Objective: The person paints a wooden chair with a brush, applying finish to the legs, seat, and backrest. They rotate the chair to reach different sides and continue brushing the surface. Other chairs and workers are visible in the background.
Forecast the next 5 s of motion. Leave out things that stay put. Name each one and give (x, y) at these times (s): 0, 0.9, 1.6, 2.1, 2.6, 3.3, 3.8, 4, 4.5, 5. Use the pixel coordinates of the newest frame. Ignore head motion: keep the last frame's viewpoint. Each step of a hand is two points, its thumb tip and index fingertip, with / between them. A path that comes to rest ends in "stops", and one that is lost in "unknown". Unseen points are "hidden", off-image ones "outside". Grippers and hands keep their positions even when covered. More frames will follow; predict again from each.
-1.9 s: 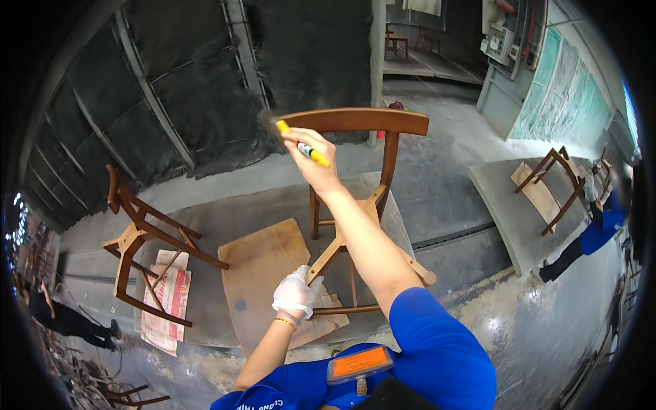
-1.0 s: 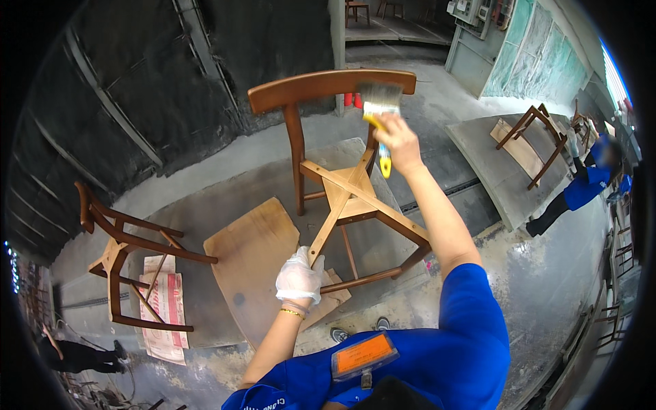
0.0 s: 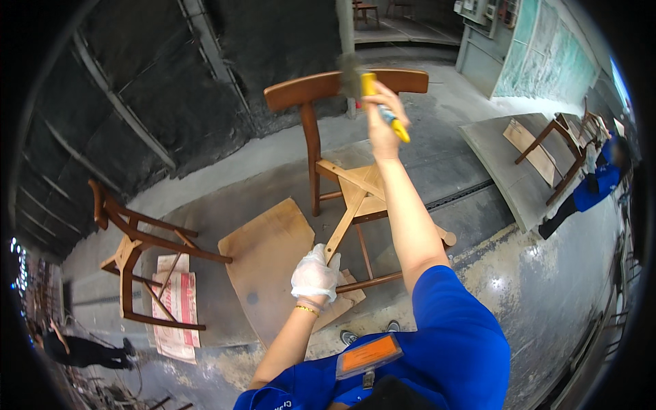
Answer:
brown wooden chair frame: (361, 190) (367, 191) (370, 183) (352, 162) (341, 149) (348, 168) (338, 170) (338, 156) (346, 206) (336, 199)
yellow-handled paintbrush: (374, 97) (499, 185) (486, 256) (451, 268) (447, 261) (342, 274) (361, 263) (339, 205) (332, 320) (331, 311)
left hand: (339, 257)/(325, 253) (339, 257)/(323, 247) (324, 239)/(311, 227) (294, 183)/(286, 182) (282, 146)/(275, 151) (285, 133)/(279, 140) (296, 135)/(296, 140) (279, 121)/(281, 138) (302, 130)/(306, 136) (298, 118)/(292, 119)
right hand: (370, 104)/(368, 101) (500, 183)/(502, 184) (492, 257)/(494, 255) (452, 260)/(456, 258) (452, 254)/(453, 254) (354, 281)/(352, 281) (367, 265)/(364, 266) (338, 219)/(334, 221) (341, 328)/(336, 327) (336, 315)/(335, 317)

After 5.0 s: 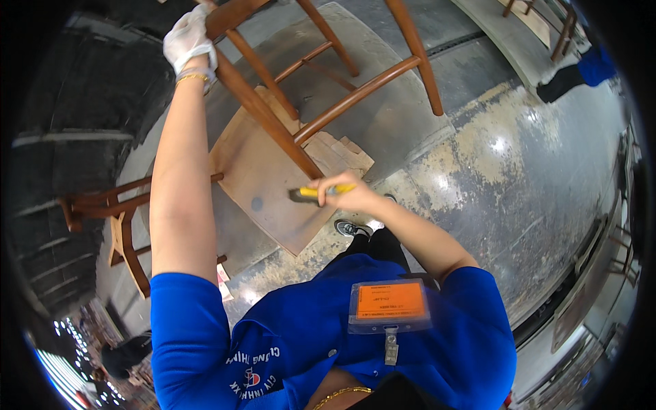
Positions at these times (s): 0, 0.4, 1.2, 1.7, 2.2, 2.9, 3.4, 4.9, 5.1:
brown wooden chair frame: (282, 67) (278, 41) (287, 14) outside outside outside outside (336, 12) (294, 23)
yellow-handled paintbrush: (318, 192) (403, 88) (455, 56) outside (462, 122) outside (294, 89) (500, 194) (507, 182)
left hand: (202, 7)/(199, 13) (204, 4)/(207, 9) (202, 4)/(205, 5) (207, 19)/(207, 18) (213, 26)/(216, 23) (226, 25)/(227, 24) (179, 4)/(224, 1) (339, 59)/(341, 69) (313, 57)/(319, 61)
right hand: (326, 195)/(324, 197) (402, 97)/(399, 94) (458, 68)/(463, 68) outside (464, 104)/(466, 105) (303, 10)/(302, 10) (311, 99)/(311, 100) (490, 197)/(497, 203) (501, 190)/(501, 190)

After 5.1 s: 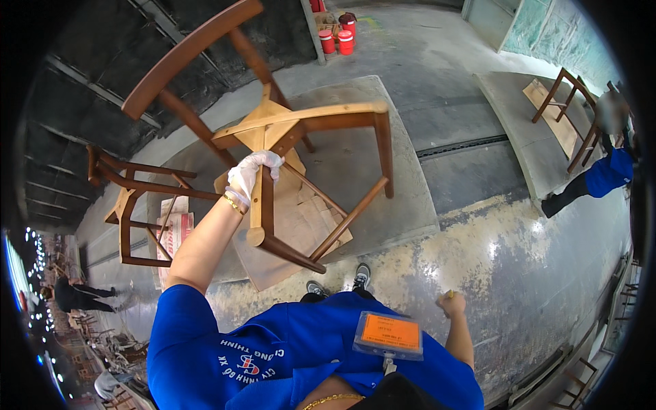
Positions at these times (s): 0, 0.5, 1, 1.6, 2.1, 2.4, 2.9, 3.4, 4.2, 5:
brown wooden chair frame: (269, 128) (255, 145) (267, 148) (257, 144) (246, 125) (240, 120) (234, 126) (244, 113) (248, 114) (230, 147)
yellow-handled paintbrush: (449, 295) (443, 285) (435, 292) (438, 235) (409, 224) (385, 151) (396, 185) (404, 183) (212, 167) (166, 146)
left hand: (272, 158)/(277, 162) (295, 142)/(291, 146) (246, 204)/(238, 209) (188, 157)/(201, 178) (176, 125)/(180, 128) (177, 114)/(181, 124) (180, 106)/(183, 109) (182, 106)/(182, 113) (147, 96)/(151, 97) (142, 108)/(153, 99)
right hand: (441, 301)/(441, 301) (435, 287)/(437, 292) (424, 296)/(429, 298) (437, 239)/(439, 239) (411, 217)/(417, 217) (385, 160)/(390, 162) (397, 181)/(403, 184) (402, 182)/(406, 183) (225, 180)/(227, 183) (180, 151)/(177, 155)

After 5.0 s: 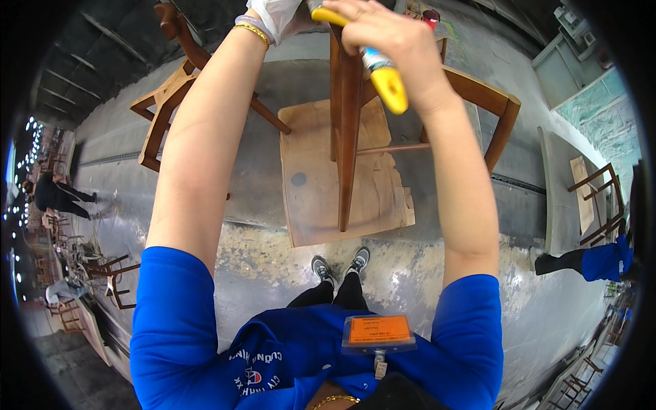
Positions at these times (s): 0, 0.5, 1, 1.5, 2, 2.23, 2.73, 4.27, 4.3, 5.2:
brown wooden chair frame: (371, 82) (391, 72) (402, 68) (414, 69) (440, 83) (453, 98) (471, 95) (479, 119) stops
yellow-handled paintbrush: (354, 36) (348, 240) (371, 153) (420, 147) (423, 198) (420, 293) (461, 344) (466, 140) (436, 122) (431, 176)
left hand: outside outside outside outside outside/(387, 9) (402, 9)/(399, 17) (408, 15)/(407, 12) (259, 253)/(258, 249) (258, 253)/(258, 250) (273, 223)/(271, 222)
right hand: (366, 53)/(368, 55) (351, 247)/(349, 248) (375, 160)/(377, 160) (417, 158)/(417, 154) (423, 202)/(422, 202) (417, 291)/(419, 292) (458, 338)/(457, 343) (470, 159)/(464, 167) (442, 152)/(439, 162) (428, 177)/(434, 185)

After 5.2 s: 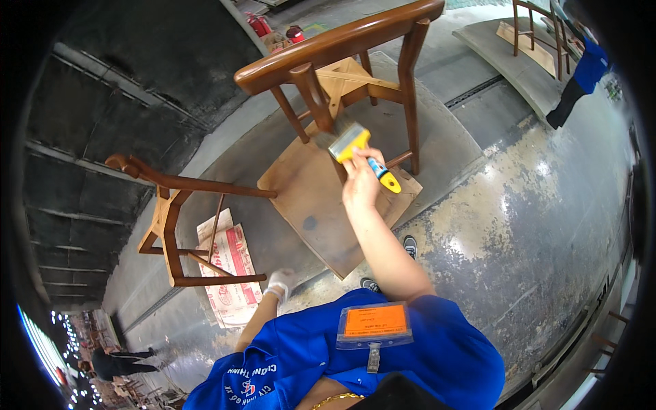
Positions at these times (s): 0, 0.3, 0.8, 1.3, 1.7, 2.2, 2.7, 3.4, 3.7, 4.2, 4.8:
brown wooden chair frame: (343, 84) (343, 84) (365, 67) (345, 53) (315, 57) (310, 58) (313, 55) (314, 55) (313, 52) (318, 40) (329, 38)
yellow-handled paintbrush: (358, 150) (379, 164) (465, 76) (455, 148) (447, 125) (446, 111) (380, 172) (377, 170) (386, 195) (411, 149) (451, 116)
left hand: (296, 274)/(296, 274) (302, 145)/(289, 131) (322, 53)/(320, 54) (266, 12)/(277, 23) (256, 23)/(258, 27) (250, 21)/(254, 28) (249, 11)/(254, 17) (271, 1)/(277, 8) outside/(279, 6) outside/(287, 5) outside/(293, 7)
right hand: (356, 152)/(365, 154) (378, 155)/(386, 154) (473, 86)/(480, 90) (454, 142)/(457, 143) (452, 124)/(456, 125) (449, 111)/(455, 111) (387, 183)/(389, 186) (387, 184)/(387, 184) (400, 209)/(399, 205) (417, 157)/(427, 158) (450, 121)/(456, 125)

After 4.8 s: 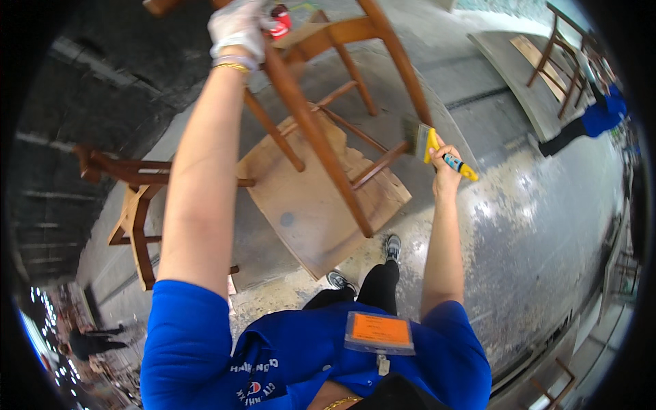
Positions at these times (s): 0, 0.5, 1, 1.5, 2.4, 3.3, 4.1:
brown wooden chair frame: (308, 46) (280, 55) (276, 55) (311, 50) (332, 53) (340, 61) (346, 60)
yellow-handled paintbrush: (434, 147) (445, 138) (444, 120) (429, 22) (468, 61) hidden (403, 142)
left hand: outside/(267, 6) (234, 1)/(233, 7) (233, 1)/(233, 7) (269, 2)/(272, 13) (314, 20)/(313, 34) (329, 35)/(334, 50) (349, 31)/(352, 50)
right hand: (431, 152)/(437, 158) (450, 145)/(456, 150) (452, 127)/(460, 130) (429, 21)/(440, 22) (471, 74)/(480, 78) (340, 118)/(339, 117) (411, 156)/(413, 154)

